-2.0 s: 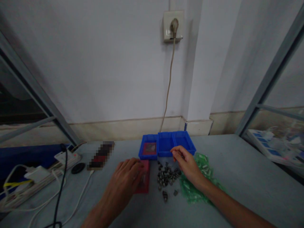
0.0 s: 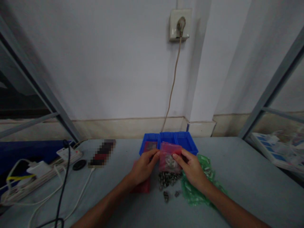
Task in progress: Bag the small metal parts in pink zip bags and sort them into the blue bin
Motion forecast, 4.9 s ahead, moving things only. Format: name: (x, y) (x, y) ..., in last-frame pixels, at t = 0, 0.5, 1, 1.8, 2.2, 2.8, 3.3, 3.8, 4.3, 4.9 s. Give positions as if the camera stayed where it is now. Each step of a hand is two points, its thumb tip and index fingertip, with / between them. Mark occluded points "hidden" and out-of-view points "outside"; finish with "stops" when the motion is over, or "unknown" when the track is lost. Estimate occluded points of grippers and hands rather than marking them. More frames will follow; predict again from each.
pink zip bag of metal parts: (170, 158) (167, 157) (167, 157) (167, 155) (173, 148) (173, 148) (172, 148) (171, 150) (169, 153) (167, 154)
left hand: (161, 153)/(163, 159) (166, 158)/(166, 161) (168, 160)/(167, 160) (168, 161)/(167, 159) (156, 152)/(157, 150) (157, 155)/(159, 149) (157, 154)/(160, 148) (156, 154)/(161, 147) (158, 156)/(160, 142) (164, 158)/(167, 156)
right hand: (173, 154)/(171, 155) (172, 156)/(173, 160) (173, 154)/(175, 160) (172, 155)/(172, 155) (178, 150)/(179, 151) (179, 150)/(179, 150) (177, 151)/(178, 152) (176, 151)/(177, 152) (175, 152)/(174, 153) (177, 151)/(174, 157)

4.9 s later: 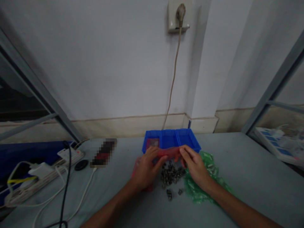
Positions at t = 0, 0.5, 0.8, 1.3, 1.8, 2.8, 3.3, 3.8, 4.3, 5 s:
pink zip bag of metal parts: (169, 153) (166, 156) (168, 158) (173, 147) (172, 151) (166, 156) (166, 146) (168, 148) (168, 157) (168, 144)
left hand: (166, 157)/(169, 154) (166, 152)/(166, 160) (165, 152)/(170, 155) (164, 152)/(170, 159) (162, 156)/(170, 149) (160, 148)/(161, 157) (157, 147)/(166, 151) (159, 156)/(166, 145) (164, 153)/(164, 158) (163, 156)/(169, 150)
right hand: (180, 148)/(176, 155) (176, 154)/(173, 151) (175, 157)/(172, 150) (178, 150)/(179, 152) (178, 150)/(179, 148) (175, 159)/(171, 159) (174, 157)/(169, 153) (178, 153)/(173, 150) (177, 151)/(175, 154) (179, 148)/(177, 152)

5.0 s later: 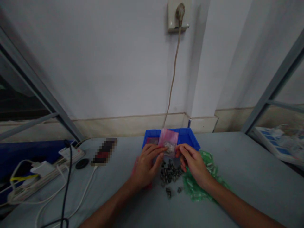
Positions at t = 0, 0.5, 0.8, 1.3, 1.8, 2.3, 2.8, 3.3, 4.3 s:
pink zip bag of metal parts: (168, 143) (151, 140) (152, 140) (153, 140) (152, 142) stops
pink zip bag of metal parts: (143, 174) (143, 174) (143, 174) (143, 174) (143, 174) (143, 174) (143, 174) (142, 175) (170, 158)
left hand: (163, 155)/(168, 149) (150, 145)/(151, 142) (150, 145)/(152, 143) (151, 146)/(154, 143) (155, 147)/(154, 146) (155, 149)/(156, 149) (141, 185)/(149, 175) (142, 178)/(149, 176) (161, 142)/(165, 136)
right hand: (179, 147)/(176, 151) (178, 147)/(175, 149) (178, 146)/(175, 149) (178, 146)/(175, 149) (178, 147)/(175, 149) (178, 147)/(175, 150) (177, 148)/(175, 150) (178, 146)/(175, 149) (171, 155)/(172, 159)

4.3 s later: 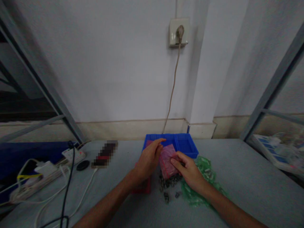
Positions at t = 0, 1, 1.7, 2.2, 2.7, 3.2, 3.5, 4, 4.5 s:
pink zip bag of metal parts: (169, 161) (171, 160) (168, 153) (168, 161) (173, 150) (167, 156) (168, 163) (168, 158) (166, 160)
left hand: (160, 147)/(165, 140) (166, 159)/(168, 162) (163, 158)/(166, 155) (162, 151)/(166, 160) (164, 161)/(172, 157) (164, 156)/(166, 157) (162, 153)/(163, 161) (163, 154)/(167, 154) (163, 157)/(160, 141)
right hand: (170, 159)/(171, 164) (177, 151)/(177, 156) (177, 151)/(178, 160) (174, 156)/(170, 155) (176, 153)/(175, 154) (177, 152)/(175, 152) (174, 156)/(174, 153) (176, 155)/(172, 151) (173, 160)/(170, 153)

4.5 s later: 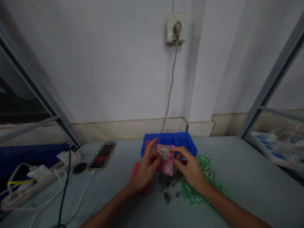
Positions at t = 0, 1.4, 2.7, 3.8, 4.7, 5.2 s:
pink zip bag of metal parts: (165, 160) (168, 151) (153, 146) hidden (152, 148) (152, 148)
left hand: (162, 157)/(159, 140) (162, 155)/(166, 152) (152, 150)/(155, 151) unknown
right hand: (172, 159)/(170, 153) (180, 148)/(175, 152) (178, 149)/(175, 150) (177, 150)/(173, 152) stops

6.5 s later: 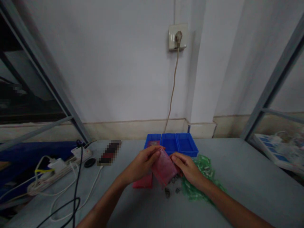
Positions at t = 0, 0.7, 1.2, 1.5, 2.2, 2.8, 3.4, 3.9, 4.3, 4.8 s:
pink zip bag of metal parts: (164, 167) (169, 164) (167, 152) (165, 152) (169, 158) (171, 156) (168, 151) stops
left hand: (161, 153)/(166, 150) (157, 153)/(165, 146) (164, 154)/(168, 153) (165, 152)/(163, 161) (166, 157)/(167, 159) (168, 158)/(167, 162) (166, 156)/(165, 160) stops
right hand: (171, 156)/(170, 165) (171, 156)/(173, 163) (176, 149)/(174, 158) (173, 153)/(173, 153) (174, 153)/(177, 160) (175, 151)/(179, 158) (172, 154)/(175, 159) stops

